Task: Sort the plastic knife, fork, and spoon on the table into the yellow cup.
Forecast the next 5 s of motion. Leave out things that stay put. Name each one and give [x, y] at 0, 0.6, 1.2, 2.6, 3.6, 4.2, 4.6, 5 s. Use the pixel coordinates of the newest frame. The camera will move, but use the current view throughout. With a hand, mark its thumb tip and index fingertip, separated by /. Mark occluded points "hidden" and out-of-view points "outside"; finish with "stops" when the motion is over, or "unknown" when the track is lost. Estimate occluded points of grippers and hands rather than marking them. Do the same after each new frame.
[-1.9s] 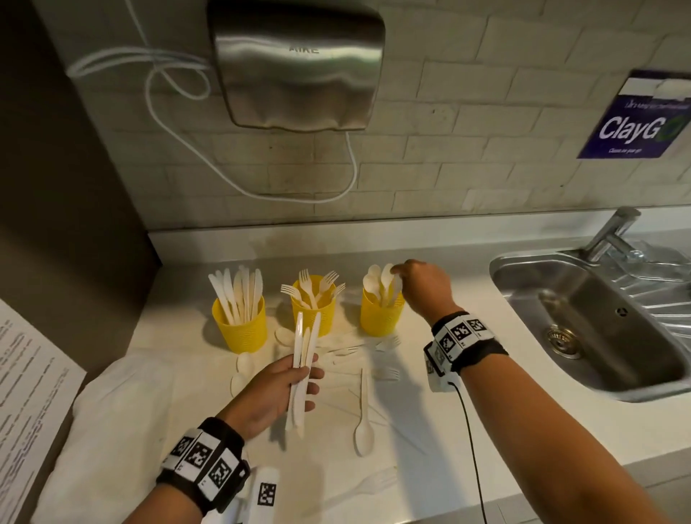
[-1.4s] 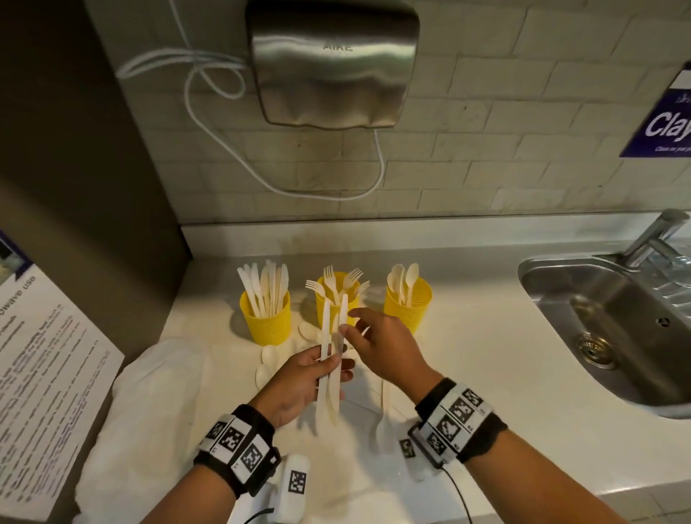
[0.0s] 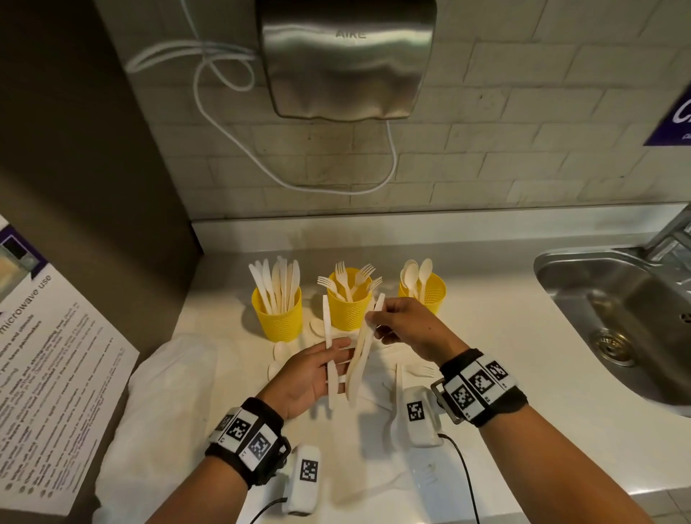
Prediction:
bunch of white plastic knives: [348, 354] [330, 395] [336, 325] hidden hidden hidden hidden hidden
bunch of mixed white plastic cutlery: [390, 350] [390, 350] [390, 350] [390, 350] [390, 350] [390, 350] [394, 353] [393, 366]
long white plastic spoon: [396, 405] [396, 405] [396, 405] [396, 405] [419, 400] [408, 389] [391, 392] [376, 420]
white plastic spoon: [286, 384] [286, 384] [286, 384] [286, 384] [299, 401] hidden hidden hidden
white plastic spoon: [281, 354] [281, 354] [281, 354] [281, 354] [296, 358] hidden hidden hidden
left hand: [340, 345]/[353, 340] [357, 367]/[367, 370] [347, 330]/[353, 314] [261, 294]/[233, 285] [292, 369]/[282, 366] [309, 351]/[309, 343] [336, 378]/[346, 335] [342, 371]/[338, 359]
right hand: [368, 316]/[374, 325] [365, 359]/[342, 346] [342, 351]/[338, 363] [422, 383]/[419, 392] [414, 386]/[419, 391] [401, 416]/[417, 384] [410, 403]/[407, 391] [403, 398]/[403, 385]

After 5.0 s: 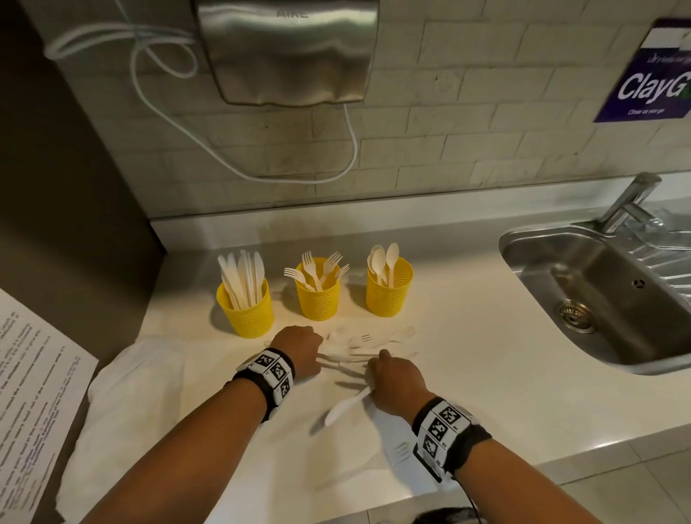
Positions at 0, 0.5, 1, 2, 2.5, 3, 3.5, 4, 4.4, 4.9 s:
bunch of mixed white plastic cutlery: [348, 349] [340, 337] [287, 300] [281, 363] [273, 368] [270, 355] [268, 355] [271, 347] [272, 334] [272, 334]
white plastic fork: [370, 465] [370, 465] [331, 452] hidden hidden hidden hidden hidden hidden hidden
white plastic spoon: hidden hidden hidden hidden hidden [321, 303] [362, 284] [412, 247] hidden hidden
left hand: [315, 360]/[311, 349] [312, 339]/[302, 329] [293, 315]/[298, 321] [331, 334]/[339, 337] [332, 343]/[337, 349] [320, 341]/[327, 351] [317, 341]/[323, 359] [321, 341]/[323, 358] [322, 335]/[323, 348] [320, 319]/[328, 318]
right hand: [375, 382]/[376, 369] [382, 346]/[383, 336] [368, 476]/[353, 436] [339, 341]/[334, 333] [328, 332]/[328, 329] [347, 297]/[344, 299] [363, 280]/[354, 292] [411, 248]/[408, 257] [361, 263]/[358, 267] [314, 304]/[319, 305]

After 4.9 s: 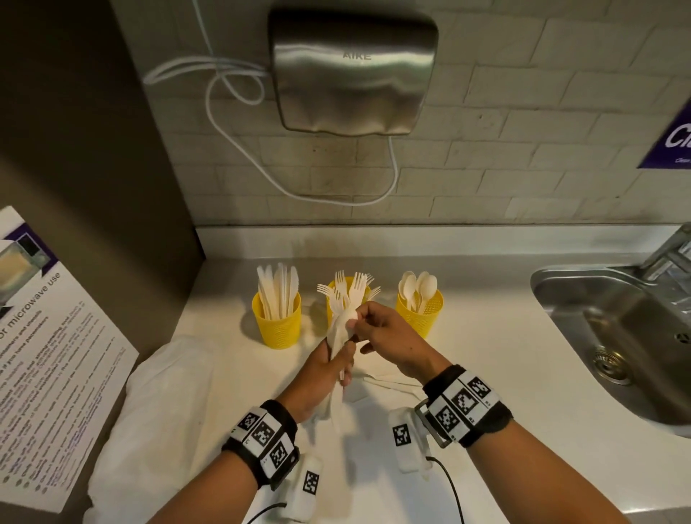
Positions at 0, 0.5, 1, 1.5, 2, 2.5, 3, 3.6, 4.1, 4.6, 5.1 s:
bunch of mixed white plastic cutlery: [339, 348] [334, 352] [346, 362] [336, 370] [332, 362] [332, 362] [335, 363] [341, 361] [336, 351] [329, 359] [325, 370]
few white plastic spoons: hidden [364, 313] [357, 327] [358, 308] [428, 281] [440, 263] [453, 257] hidden hidden hidden hidden
few white plastic forks: hidden hidden hidden hidden hidden hidden hidden [374, 304] [398, 301] [401, 281] [386, 270]
left hand: [351, 338]/[358, 338] [339, 338]/[349, 340] [352, 352]/[361, 349] [345, 354]/[352, 352] [337, 359]/[343, 360] [339, 357]/[345, 359] [342, 357]/[349, 360] [354, 346]/[359, 336] [344, 347]/[350, 334] [339, 352]/[345, 346] [337, 361]/[343, 359]
right hand: [348, 322]/[353, 324] [377, 304]/[375, 303] [348, 334]/[342, 324] [348, 318]/[352, 295] [423, 257]/[426, 255] [432, 250]/[440, 243] [442, 238]/[449, 240] [354, 313]/[360, 319] [375, 292]/[375, 305] [396, 280]/[390, 288] [380, 265]/[373, 277]

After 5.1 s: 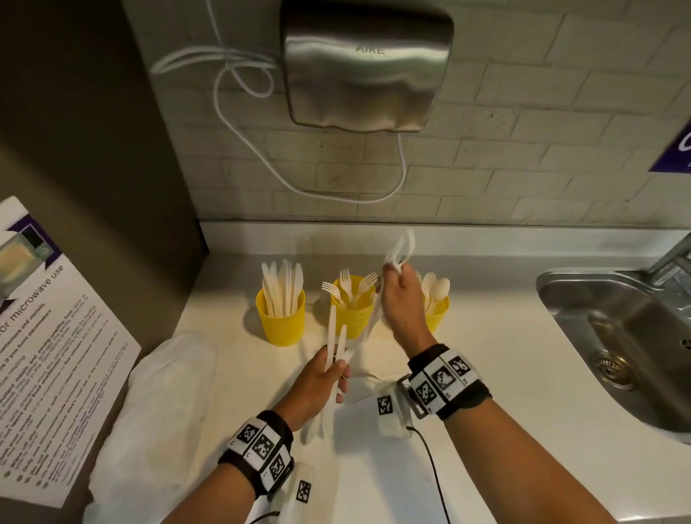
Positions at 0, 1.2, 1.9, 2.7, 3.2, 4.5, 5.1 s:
bunch of mixed white plastic cutlery: [329, 370] [308, 348] [312, 346] [328, 361] [334, 343] hidden hidden
few white plastic forks: [393, 270] [357, 282] [355, 286] hidden hidden hidden hidden
few white plastic knives: hidden hidden hidden [372, 296] [346, 325] [342, 285] [285, 285]
white plastic spoon: hidden hidden hidden [331, 388] [335, 386] [307, 396] [275, 405]
left hand: [341, 361]/[347, 358] [314, 339]/[320, 330] [317, 335]/[323, 327] [329, 334]/[339, 324] [337, 331]/[349, 320] [315, 338]/[320, 323] [278, 346]/[286, 333]
right hand: [387, 265]/[380, 277] [348, 266]/[353, 258] [360, 274]/[356, 278] [376, 290]/[373, 287] [344, 338]/[348, 350] [353, 283]/[369, 303] [292, 276]/[293, 273]

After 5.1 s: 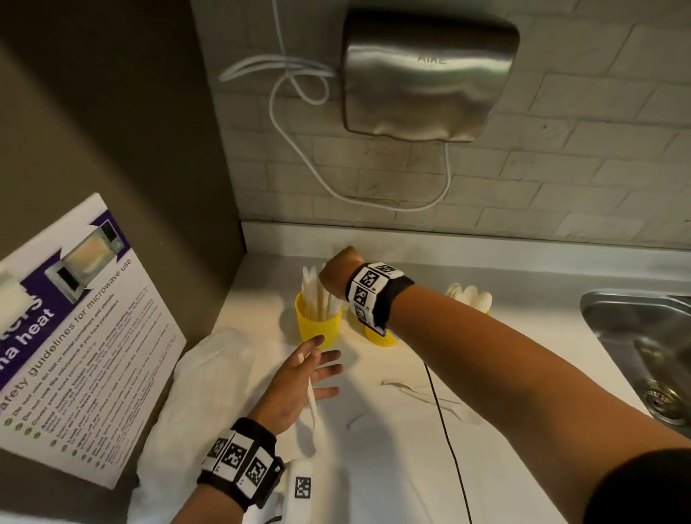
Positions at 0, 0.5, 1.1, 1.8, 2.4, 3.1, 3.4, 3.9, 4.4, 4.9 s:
white plastic spoon: [313, 408] [323, 383] [422, 338] [473, 303] hidden hidden hidden hidden hidden hidden
white plastic fork: [434, 405] [434, 405] [434, 405] [434, 405] [425, 397] [470, 401] [489, 406] [448, 330] [407, 298] hidden
pair of white plastic forks: hidden hidden hidden [432, 389] [432, 389] [448, 379] [443, 390] [380, 365] [356, 367] [368, 369]
left hand: [318, 349]/[325, 337] [302, 321]/[314, 310] [373, 334]/[391, 342] [369, 367]/[374, 364] [389, 413]/[388, 399] [426, 387]/[430, 358] [419, 388]/[415, 379] [385, 371]/[386, 390] [366, 372]/[378, 365] [377, 373]/[394, 361]
right hand: [334, 281]/[334, 278] [332, 332]/[348, 341] [435, 330]/[433, 330] [474, 300]/[478, 282] [458, 406]/[453, 401] [478, 416]/[485, 417] [496, 421]/[501, 425] [472, 355]/[466, 341] [416, 285]/[404, 278] [371, 394]/[370, 383]

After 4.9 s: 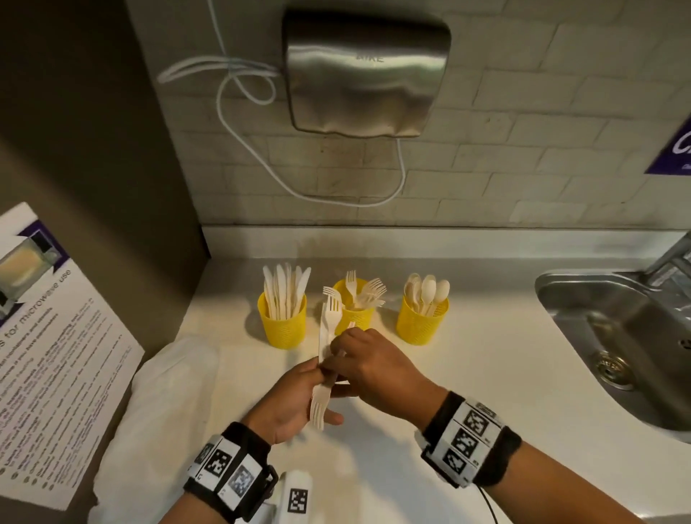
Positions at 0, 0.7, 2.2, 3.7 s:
pair of white plastic forks: [325, 362] [343, 330] [402, 258] hidden
left hand: [335, 365]/[352, 352] [350, 348]/[368, 343] [329, 342]/[356, 343] unknown
right hand: [329, 386]/[330, 376] [363, 325]/[364, 335] [386, 254]/[372, 270] unknown

